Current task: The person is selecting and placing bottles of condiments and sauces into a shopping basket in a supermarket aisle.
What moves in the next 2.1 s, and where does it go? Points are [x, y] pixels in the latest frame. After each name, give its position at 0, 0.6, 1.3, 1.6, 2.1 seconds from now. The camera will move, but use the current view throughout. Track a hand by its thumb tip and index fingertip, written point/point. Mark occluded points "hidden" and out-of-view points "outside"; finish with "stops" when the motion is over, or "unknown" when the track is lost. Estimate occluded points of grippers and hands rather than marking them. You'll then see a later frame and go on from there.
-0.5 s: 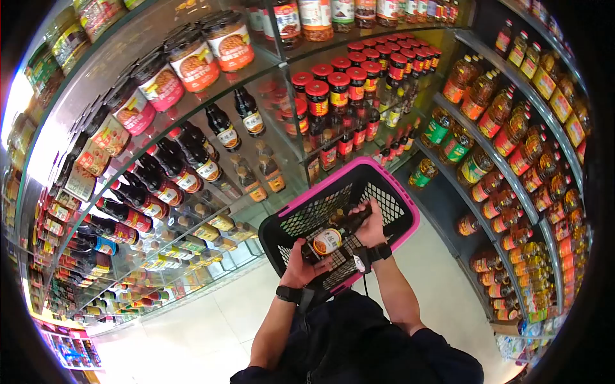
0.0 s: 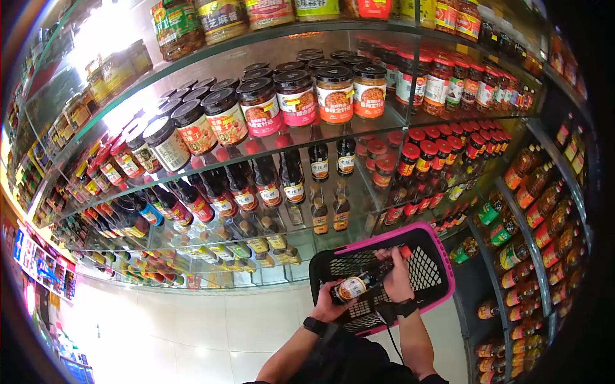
dark sauce bottle with red cap: [361, 282] [333, 203] [319, 174] [317, 175] [314, 171]
left hand: [337, 281]/[350, 278] [322, 223]/[335, 220] [311, 194]/[320, 190] [308, 192]/[318, 190] [306, 190]/[318, 187]
right hand: [395, 248]/[392, 251] [328, 173]/[330, 166] [314, 149]/[317, 148] [308, 151]/[311, 150] [306, 151]/[311, 147]

